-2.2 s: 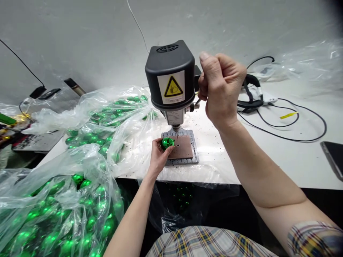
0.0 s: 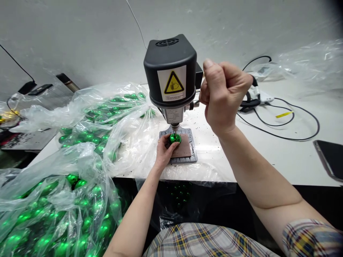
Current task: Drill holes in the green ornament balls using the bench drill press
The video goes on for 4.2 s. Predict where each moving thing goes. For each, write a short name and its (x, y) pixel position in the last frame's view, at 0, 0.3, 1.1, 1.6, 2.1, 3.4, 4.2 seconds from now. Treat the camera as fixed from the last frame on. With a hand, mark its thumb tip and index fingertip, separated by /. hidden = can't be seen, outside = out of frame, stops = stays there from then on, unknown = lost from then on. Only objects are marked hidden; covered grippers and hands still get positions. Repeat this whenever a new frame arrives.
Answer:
drill press feed lever: (200, 101) (200, 97) (199, 104) (198, 109) (199, 95) (198, 105) (199, 97)
left hand: (177, 141)/(171, 135) (172, 139)/(168, 134) (181, 145)/(173, 137) (181, 145)/(173, 137) (181, 150)/(172, 142) (182, 145)/(174, 137) (182, 144)/(173, 137)
right hand: (207, 61)/(211, 95) (207, 36)/(213, 77) (209, 81)/(211, 112) (205, 113)/(213, 134) (203, 31)/(208, 69) (213, 79)/(211, 114) (207, 39)/(209, 81)

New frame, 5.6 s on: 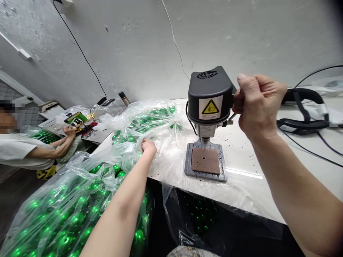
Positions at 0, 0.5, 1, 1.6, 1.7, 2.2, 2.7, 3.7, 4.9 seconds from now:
green ornament ball: hidden (186, 148) (186, 150) (198, 150) (199, 151) (205, 154) (205, 154) (201, 156) hidden
drill press feed lever: (234, 116) (235, 115) (238, 114) (240, 114) (239, 114) (237, 114) (234, 122) (233, 113) (233, 105)
left hand: (158, 147)/(154, 144) (184, 148)/(186, 141) (187, 149)/(185, 144) (199, 152)/(192, 146) (201, 153)/(194, 146) (210, 159)/(202, 148) (210, 159)/(202, 149) (208, 162)/(199, 153) unknown
right hand: (239, 79)/(241, 99) (241, 75)/(244, 100) (244, 68)/(249, 99) (248, 69)/(250, 97) (249, 67)/(251, 95) (241, 66)/(251, 96) (247, 91)/(248, 121) (236, 69)/(246, 92) (235, 75)/(243, 96)

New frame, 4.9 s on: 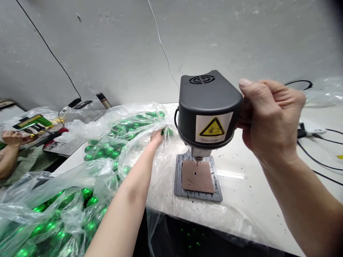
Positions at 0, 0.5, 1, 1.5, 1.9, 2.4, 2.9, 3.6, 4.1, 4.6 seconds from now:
green ornament ball: hidden (165, 150) (175, 167) (180, 168) (190, 167) (195, 169) (196, 169) stops
drill press feed lever: (240, 123) (240, 132) (242, 133) (241, 133) (242, 131) (241, 131) (243, 137) (241, 141) (237, 150) (238, 153)
right hand: (242, 83)/(253, 112) (244, 80)/(254, 109) (247, 71)/(257, 108) (248, 68)/(260, 105) (256, 57)/(257, 99) (256, 57)/(258, 99) (270, 61)/(262, 109) (258, 87)/(267, 125) (259, 158)/(266, 185) (243, 166)/(261, 188)

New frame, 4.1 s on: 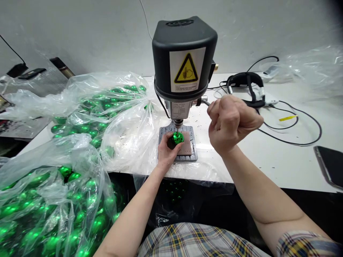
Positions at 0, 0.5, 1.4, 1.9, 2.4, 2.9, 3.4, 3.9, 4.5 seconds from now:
green ornament ball: hidden hidden hidden hidden (141, 113) (151, 129) (168, 134) (175, 138) (177, 139)
drill press feed lever: (206, 103) (208, 108) (208, 89) (208, 85) (208, 87) (210, 90) (214, 89) (214, 90) (212, 94)
left hand: (182, 143)/(174, 135) (182, 143)/(173, 135) (178, 175)/(178, 175) (150, 103)/(147, 104) (148, 113)/(144, 111) (145, 125)/(149, 126) (172, 136)/(165, 128) (179, 143)/(171, 132) (182, 143)/(173, 133)
right hand: (221, 103)/(225, 131) (210, 117)/(222, 136) (221, 28)/(223, 75) (218, 34)/(225, 77) (220, 35)/(224, 78) (221, 28)/(227, 76) (228, 17)/(231, 70) (232, 14)/(230, 73) (227, 40)/(229, 86)

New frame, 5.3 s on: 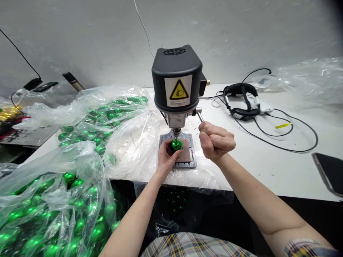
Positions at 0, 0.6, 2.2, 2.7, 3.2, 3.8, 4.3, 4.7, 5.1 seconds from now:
green ornament ball: (176, 146) (186, 200) hidden hidden hidden hidden hidden hidden hidden
green ornament ball: hidden hidden hidden hidden hidden hidden hidden (142, 134) (155, 146)
drill press feed lever: (201, 119) (200, 103) hidden (199, 114) (204, 116) (201, 107) (199, 97) (199, 103) (200, 104)
left hand: (182, 150)/(173, 142) (187, 211)/(192, 199) unknown
right hand: (200, 134)/(212, 148) (206, 61)/(210, 81) unknown

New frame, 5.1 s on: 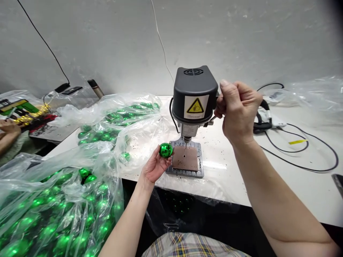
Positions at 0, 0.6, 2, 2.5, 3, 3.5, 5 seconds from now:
green ornament ball: (166, 151) (174, 156) (182, 151) (183, 151) (182, 148) (186, 152) (181, 163)
left hand: (160, 144)/(169, 147) (174, 154)/(173, 151) (186, 155)/(182, 145) (188, 155)/(184, 145) (184, 152)/(182, 144) (190, 157)/(187, 146) (188, 171)/(181, 160)
right hand: (221, 82)/(225, 106) (224, 78)/(230, 107) (217, 64)/(227, 89) (215, 67)/(229, 91) (215, 67)/(230, 90) (217, 71)/(229, 91) (222, 75)/(227, 95)

